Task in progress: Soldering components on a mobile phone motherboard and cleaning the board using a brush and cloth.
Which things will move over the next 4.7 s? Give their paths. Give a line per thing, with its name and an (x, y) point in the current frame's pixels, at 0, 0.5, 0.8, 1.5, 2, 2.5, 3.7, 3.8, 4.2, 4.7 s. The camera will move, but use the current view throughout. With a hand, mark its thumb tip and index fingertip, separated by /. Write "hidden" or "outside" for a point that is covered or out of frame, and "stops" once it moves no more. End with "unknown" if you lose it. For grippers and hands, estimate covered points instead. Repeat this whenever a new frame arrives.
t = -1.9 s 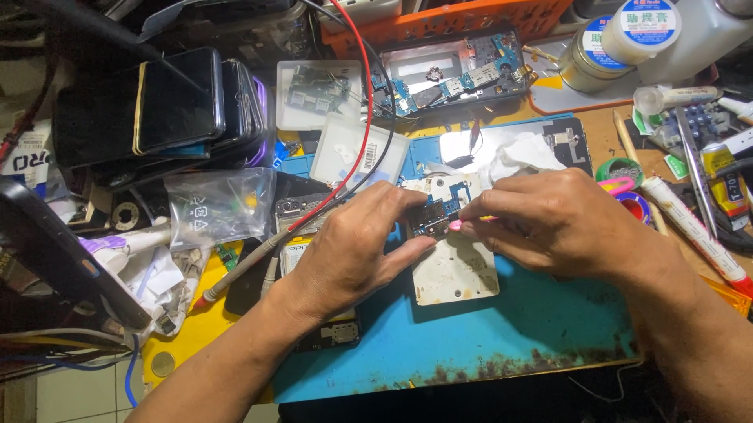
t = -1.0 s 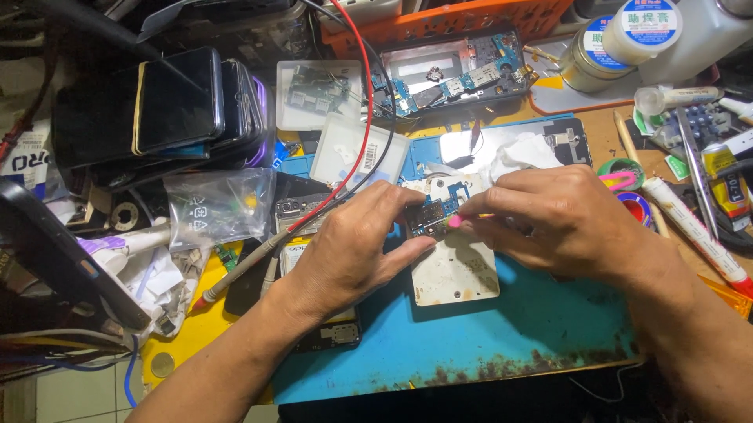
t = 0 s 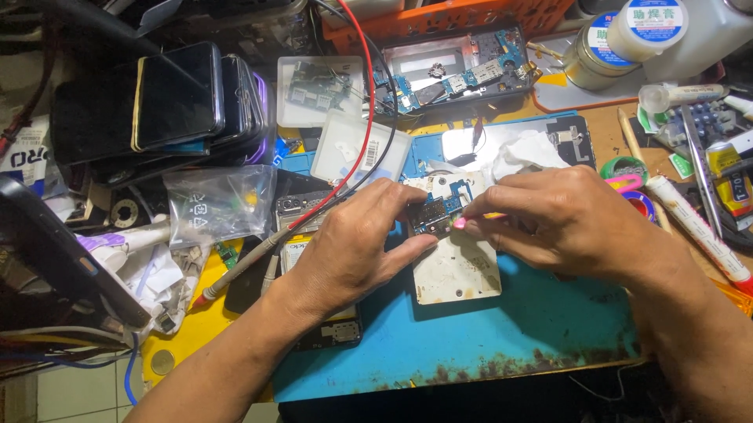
pink and yellow toothbrush: (492, 216) (486, 213) (497, 204) (490, 209) (495, 203) (501, 209) (500, 200) (493, 204) (500, 210) (490, 215)
right hand: (477, 235)/(470, 221) (471, 232)/(469, 215) (476, 223)/(477, 208) (472, 230)/(470, 212) (470, 221)/(475, 209) (486, 229)/(483, 219) (476, 219)/(478, 205) (469, 224)/(474, 210) (484, 232)/(481, 220) (480, 233)/(473, 220)

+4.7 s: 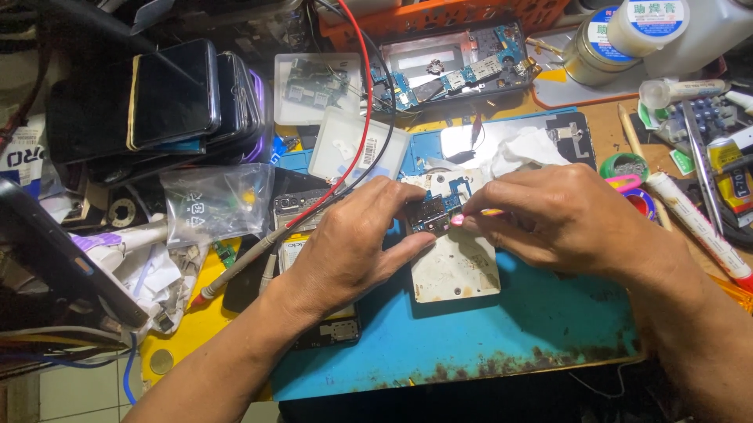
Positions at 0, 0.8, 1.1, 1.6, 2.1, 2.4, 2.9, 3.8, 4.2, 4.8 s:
blue phone motherboard: (438, 208) (434, 209) (441, 208) (437, 193) (416, 191) (417, 193) (423, 213) (409, 200) (416, 201) (424, 196)
pink and yellow toothbrush: (489, 213) (493, 199) (575, 156) (578, 141) (535, 247) (519, 240) (514, 279) (508, 261) (520, 263) (595, 141)
crumpled white cloth: (526, 149) (526, 149) (568, 204) (552, 196) (463, 197) (457, 194) (462, 229) (448, 220) (461, 223) (541, 188)
left hand: (431, 238)/(420, 202) (431, 239)/(420, 201) (431, 238)/(419, 196) (427, 225)/(413, 181) (428, 224)/(405, 181) (430, 221)/(407, 184) (434, 231)/(442, 197) (424, 218)/(426, 190) (424, 221)/(426, 184) (413, 216)/(417, 195)
right hand: (479, 230)/(472, 218) (467, 219)/(472, 205) (536, 208)/(545, 167) (541, 154)/(544, 139) (475, 214)/(464, 186) (472, 203)/(457, 188) (469, 214)/(461, 209) (473, 208)/(454, 201) (480, 214)/(460, 204) (569, 169)/(593, 123)

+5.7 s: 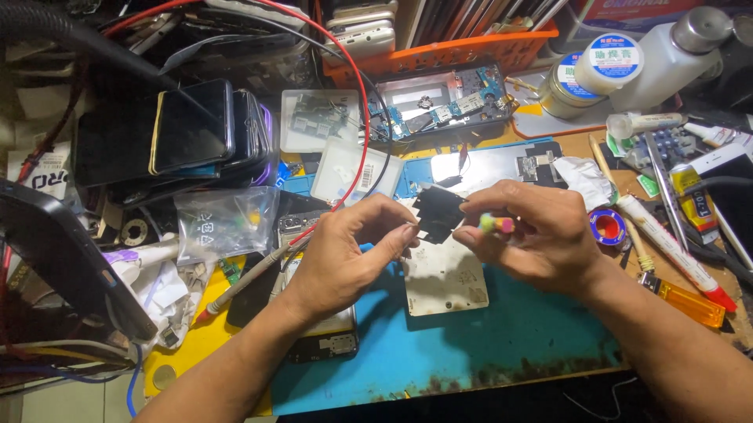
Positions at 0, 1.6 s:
blue phone motherboard: (438, 213) (436, 244)
left hand: (415, 229)/(415, 234) (427, 277)/(417, 229)
right hand: (458, 234)/(466, 212) (739, 6)/(739, 54)

